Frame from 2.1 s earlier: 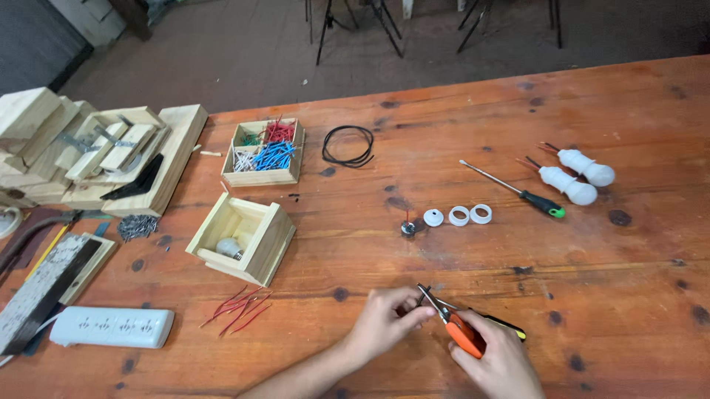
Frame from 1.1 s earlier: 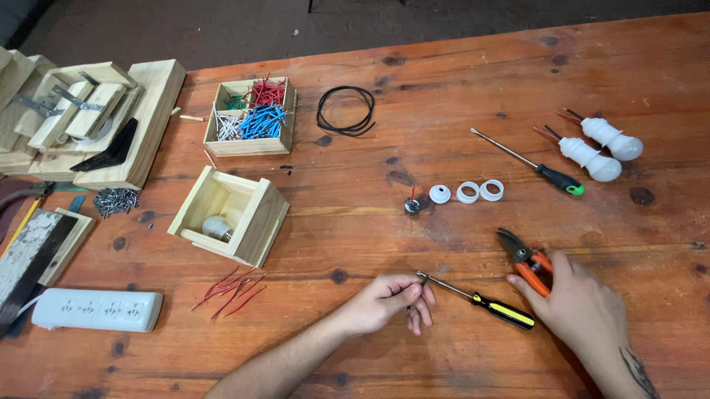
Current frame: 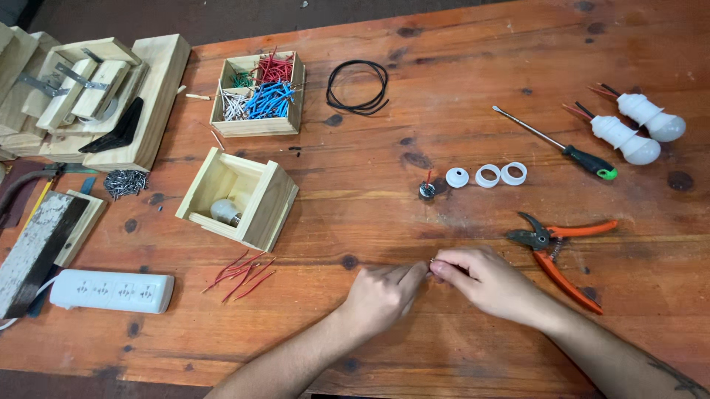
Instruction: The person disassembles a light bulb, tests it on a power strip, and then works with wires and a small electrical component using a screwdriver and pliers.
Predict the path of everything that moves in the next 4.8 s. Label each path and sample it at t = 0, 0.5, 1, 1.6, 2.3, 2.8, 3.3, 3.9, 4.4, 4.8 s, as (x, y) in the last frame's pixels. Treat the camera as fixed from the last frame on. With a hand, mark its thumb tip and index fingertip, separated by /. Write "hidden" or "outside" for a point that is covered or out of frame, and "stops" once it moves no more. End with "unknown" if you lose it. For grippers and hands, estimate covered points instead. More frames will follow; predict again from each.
orange-handled cutting pliers: (551, 244) (551, 244) (551, 244) (551, 244) (551, 244) (551, 244) (551, 244) (561, 249) (560, 263) (451, 290)
short black wire: (428, 272) (422, 304) (434, 271) (434, 284) (435, 278) (432, 273) (428, 268) (424, 266) (423, 264) (411, 265)
left hand: (418, 279)/(427, 263) (432, 298)/(431, 314) (426, 275)/(433, 269) (434, 291)/(444, 303) (431, 281)/(442, 289) (434, 279)/(443, 277) (431, 278)/(433, 272) (427, 271)/(433, 271) (426, 272)/(432, 266) (419, 268)/(425, 269)
right hand: (431, 265)/(445, 283) (445, 295)/(445, 286) (441, 271)/(434, 284) (449, 284)/(443, 279) (448, 280)/(439, 272) (449, 272)/(440, 271) (487, 279)/(495, 236) (551, 306)/(586, 248) (553, 295)/(575, 273) (459, 324)/(462, 287)

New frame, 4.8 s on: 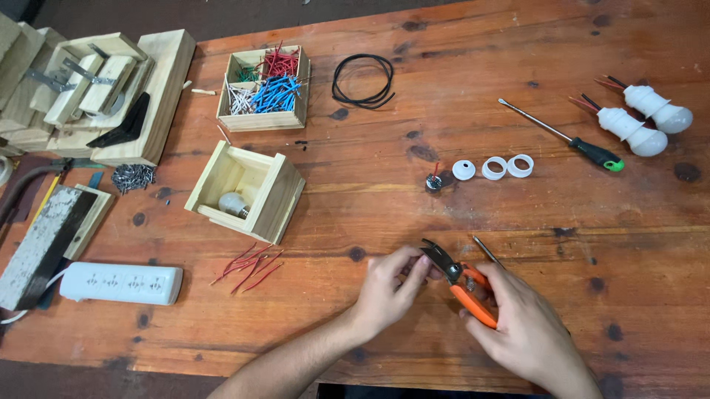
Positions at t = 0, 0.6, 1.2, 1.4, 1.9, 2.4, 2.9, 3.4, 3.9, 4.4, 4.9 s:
orange-handled cutting pliers: (461, 280) (467, 284) (464, 287) (465, 284) (467, 293) (467, 289) (471, 294) (470, 293) (471, 292) (471, 295) (579, 253)
short black wire: (419, 257) (430, 255) (431, 258) (435, 255) (427, 267) (432, 259) (429, 272) (427, 274) (433, 261) (426, 280) (439, 264)
left hand: (428, 260)/(433, 261) (432, 263)/(439, 264) (433, 265)/(438, 279) (433, 266)/(428, 259) (431, 270)/(438, 282) (436, 268)/(434, 280) (433, 269)/(437, 286) (431, 268)/(437, 286) (436, 269)/(440, 275) (430, 268)/(434, 286) (437, 271)/(444, 272)
right hand: (467, 316)/(470, 280) (464, 316)/(462, 285) (461, 314)/(468, 293) (460, 310)/(470, 298) (458, 319)/(457, 297) (460, 316)/(467, 296) (464, 323)/(460, 292) (463, 321)/(462, 295) (467, 320)/(465, 291) (466, 326)/(462, 294) (560, 277)/(611, 269)

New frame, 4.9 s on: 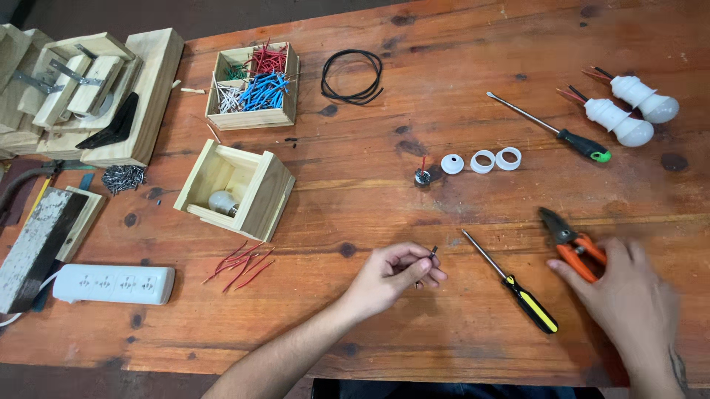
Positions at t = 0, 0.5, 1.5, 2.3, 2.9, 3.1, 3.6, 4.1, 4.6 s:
short black wire: (429, 257) (432, 260) (423, 297) (418, 276) (411, 255) (409, 247) (404, 230) (410, 240) (422, 224)
left hand: (428, 264)/(435, 265) (435, 271)/(440, 265) (429, 289)/(425, 306) (431, 254)/(437, 266) (397, 216)/(402, 213) (387, 209)/(393, 207) (410, 234)/(406, 220) (406, 230)/(405, 222) (406, 224)/(402, 220)
right hand: (550, 268)/(601, 258) (519, 272)/(540, 235) (451, 286)/(439, 279) (353, 201)/(357, 200) (302, 164)/(306, 154) (390, 227)/(401, 215) (407, 253)/(410, 254) (410, 254)/(414, 255) (434, 232)/(430, 220)

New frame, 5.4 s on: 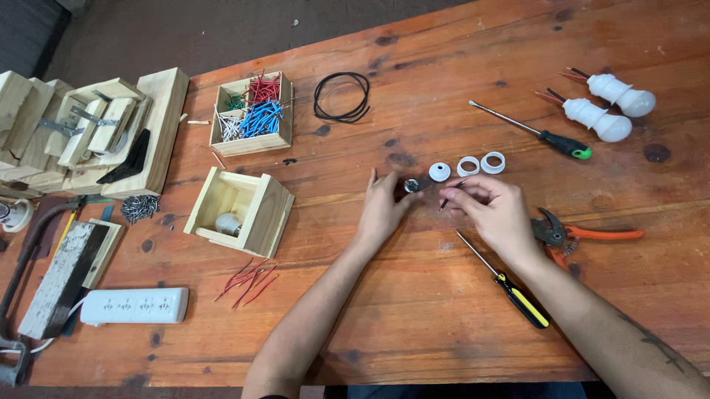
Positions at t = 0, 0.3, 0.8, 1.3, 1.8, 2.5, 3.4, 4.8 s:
short black wire: (449, 195) (440, 216) (428, 225) (422, 228) stops
yellow and black screwdriver: (501, 278) (501, 278) hidden hidden hidden hidden (495, 281) (485, 274)
bulb socket core with red wire: (412, 186) (410, 237) (411, 239) (410, 240) (411, 242) (412, 242) (402, 242) (407, 247)
left hand: (426, 196)/(411, 178) (428, 250)/(411, 227) (426, 251)/(408, 230) (426, 253)/(408, 233) (425, 255)/(408, 234) (426, 255)/(410, 233) (416, 253)/(399, 240) (420, 259)/(420, 241)
right hand: (448, 191)/(447, 183) (436, 213)/(437, 207) (428, 224)/(428, 213) (423, 228)/(422, 219) (424, 224)/(425, 219) (428, 227)/(429, 219) (504, 308)/(521, 290) (490, 284)/(494, 272)

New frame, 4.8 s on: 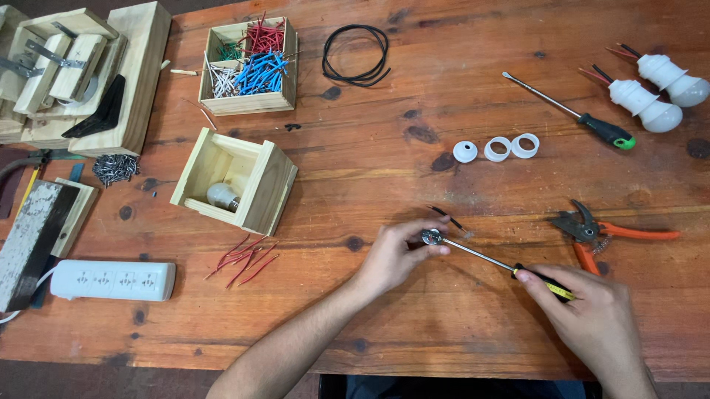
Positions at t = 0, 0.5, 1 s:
yellow and black screwdriver: (517, 270) (510, 259) (538, 260)
bulb socket core with red wire: (432, 236) (413, 223) (412, 221)
left hand: (448, 251)/(448, 230) (428, 234)/(412, 218) (425, 231)/(412, 217)
right hand: (524, 283)/(528, 270) (518, 269)/(523, 256) (543, 273)/(612, 253)

